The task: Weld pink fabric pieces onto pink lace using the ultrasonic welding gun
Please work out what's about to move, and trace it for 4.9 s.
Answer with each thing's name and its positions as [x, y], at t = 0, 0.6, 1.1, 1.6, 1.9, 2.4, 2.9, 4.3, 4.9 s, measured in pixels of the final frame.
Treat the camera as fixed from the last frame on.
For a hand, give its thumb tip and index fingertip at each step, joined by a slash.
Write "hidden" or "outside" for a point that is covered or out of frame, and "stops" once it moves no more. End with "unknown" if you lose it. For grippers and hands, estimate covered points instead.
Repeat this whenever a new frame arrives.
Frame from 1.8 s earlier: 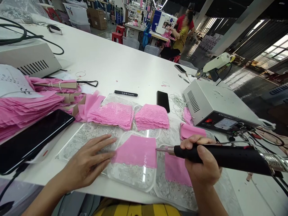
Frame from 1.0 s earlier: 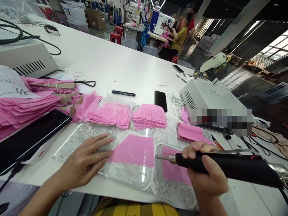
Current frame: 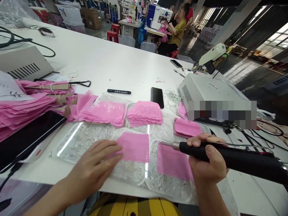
black ultrasonic welding gun: [230, 158] [236, 159] [230, 156] [230, 157] [229, 157] [229, 157] [229, 156] [279, 180] outside
left hand: [113, 160]/[125, 157] [161, 169]/[166, 161] [161, 170]/[166, 161] [161, 171]/[164, 161] [162, 171]/[164, 161] [162, 172]/[164, 160] [161, 169]/[164, 160] [175, 172]/[177, 158] [167, 181]/[176, 171]
right hand: [206, 147]/[208, 143] [210, 146]/[210, 142] [207, 144]/[209, 141] [205, 144]/[206, 140] [206, 146]/[208, 141] [205, 146]/[206, 141] [202, 143]/[206, 142] [245, 160]/[248, 159] [274, 184]/[274, 179]

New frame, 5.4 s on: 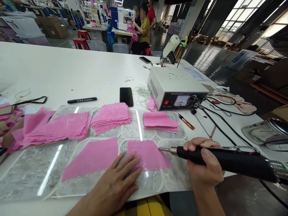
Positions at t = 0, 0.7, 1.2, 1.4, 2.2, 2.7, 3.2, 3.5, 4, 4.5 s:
black ultrasonic welding gun: [225, 160] [238, 167] [253, 175] [253, 178] [219, 161] [186, 148] [180, 149] [168, 148] [161, 151] [152, 152]
left hand: [135, 182]/[143, 169] [134, 182]/[144, 168] [135, 183]/[143, 169] [134, 182]/[144, 169] [123, 184]/[132, 171] [120, 193]/[129, 177] [120, 195]/[130, 178] [119, 198]/[129, 180] [122, 201]/[129, 183] [123, 205]/[129, 186]
right hand: [202, 150]/[202, 147] [213, 156]/[212, 152] [231, 165]/[228, 160] [232, 168]/[230, 163] [205, 151]/[206, 148] [176, 139]/[178, 137] [174, 139]/[176, 137] [163, 138]/[166, 136] [161, 142]/[163, 139] [153, 143]/[155, 142]

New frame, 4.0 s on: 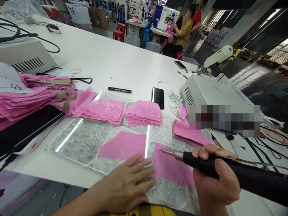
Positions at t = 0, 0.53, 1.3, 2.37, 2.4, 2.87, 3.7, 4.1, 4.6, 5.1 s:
black ultrasonic welding gun: [234, 174] [221, 170] [226, 184] hidden hidden hidden outside outside outside hidden
pink fabric and lace panel: [172, 167] [172, 167] [172, 167] [172, 167] [172, 167] [163, 167] [130, 151] [128, 152] [125, 150] [124, 143]
left hand: [150, 197]/[157, 182] [150, 202]/[155, 185] [150, 202]/[156, 185] [186, 178]/[184, 176] [186, 178]/[184, 176] [173, 152]/[174, 153] [106, 150]/[109, 150] [103, 153]/[106, 153] [97, 156]/[103, 150] unknown
right hand: [214, 160]/[217, 157] [201, 157]/[205, 156] [210, 172]/[210, 169] unknown

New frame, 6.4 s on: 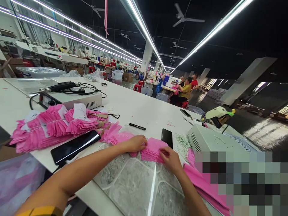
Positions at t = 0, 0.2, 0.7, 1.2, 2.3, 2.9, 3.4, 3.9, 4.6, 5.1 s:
pink lace piece: [154, 146] [154, 146] [156, 146] [139, 183] [142, 179] stops
pink lace piece: hidden hidden hidden hidden [153, 147] [153, 147] [152, 147] [157, 146] [168, 148] [186, 170]
left hand: [147, 148]/[148, 145] [149, 146]/[149, 142] [147, 148]/[145, 150] [130, 167]/[128, 171] unknown
right hand: [161, 152]/[159, 150] [162, 152]/[159, 151] [166, 154]/[160, 151] [153, 183]/[147, 184] [160, 152]/[157, 149] [159, 152]/[156, 150] [157, 150]/[154, 148] [148, 146]/[145, 146] [177, 136]/[175, 138] [198, 166]/[196, 168]

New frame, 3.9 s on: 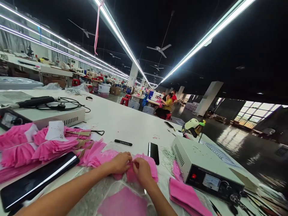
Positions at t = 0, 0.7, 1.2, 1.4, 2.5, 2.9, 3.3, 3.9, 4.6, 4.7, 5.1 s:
pink lace piece: [144, 163] [154, 165] [173, 187] [177, 192] outside outside outside outside stops
plain pink fabric piece: hidden hidden hidden hidden hidden hidden hidden hidden [191, 197] [192, 197] [188, 190]
left hand: [133, 166]/[131, 163] [156, 176]/[148, 166] [173, 199]/[167, 180] [175, 202]/[173, 191] outside outside outside outside [181, 197]/[180, 192] [181, 196]/[179, 191] [181, 193]/[179, 189]
right hand: [135, 164]/[132, 165] [161, 151]/[161, 153] [182, 179]/[181, 182] [186, 184]/[186, 187] outside outside outside outside outside outside [192, 204]/[187, 196]

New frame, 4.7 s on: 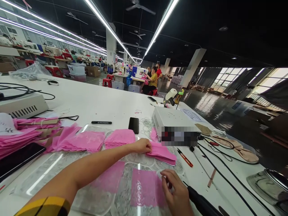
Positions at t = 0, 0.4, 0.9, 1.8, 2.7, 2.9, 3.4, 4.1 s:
plain pink fabric piece: [162, 151] [158, 147] [158, 147] [152, 185] [153, 185] [153, 185] [152, 182] [136, 178]
plain pink fabric piece: hidden hidden hidden hidden hidden hidden [154, 195] [128, 195]
left hand: [153, 152]/[153, 149] [153, 150]/[153, 148] [155, 146]/[154, 145] [140, 192]/[140, 196] [140, 196]/[140, 198] [140, 195]/[140, 197] [144, 194]/[143, 198] [137, 173]/[136, 183]
right hand: [165, 176]/[160, 173] [159, 155]/[156, 151] [161, 152]/[160, 149] [167, 198]/[159, 195] [150, 202]/[146, 204] [151, 200]/[148, 205] [153, 197]/[150, 192] [143, 172]/[136, 171]

